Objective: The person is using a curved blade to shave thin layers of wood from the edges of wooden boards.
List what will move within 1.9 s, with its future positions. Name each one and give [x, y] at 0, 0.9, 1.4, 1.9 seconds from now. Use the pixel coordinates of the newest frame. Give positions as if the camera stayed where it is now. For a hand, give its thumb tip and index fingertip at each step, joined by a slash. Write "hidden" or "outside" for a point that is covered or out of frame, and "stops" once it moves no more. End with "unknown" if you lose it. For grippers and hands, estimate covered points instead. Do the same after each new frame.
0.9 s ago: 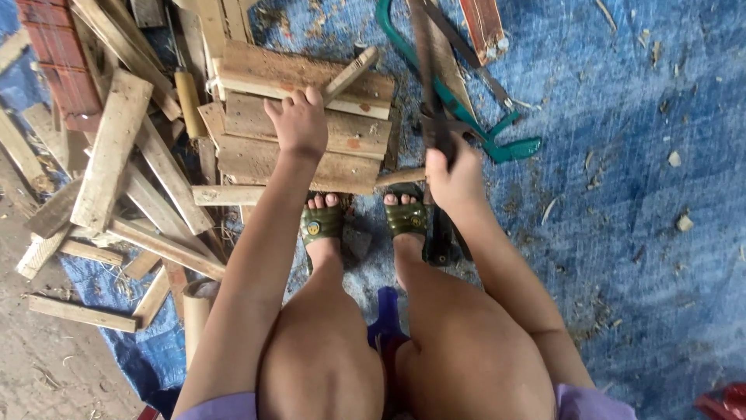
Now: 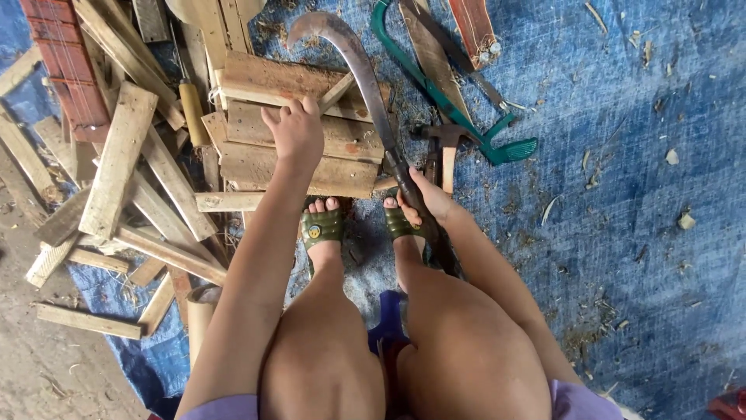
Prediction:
curved billhook blade with long black handle: [396, 163] [453, 141] [460, 156] [475, 157]
short pale wooden slat: [330, 94] [342, 110] [341, 113] [300, 124]
left hand: [310, 118]/[310, 117] [319, 149]/[319, 118] [312, 148]/[318, 122] [285, 163]/[274, 138]
right hand: [408, 165]/[398, 207] [460, 163]/[437, 191] [459, 165]/[464, 182] [471, 172]/[498, 173]

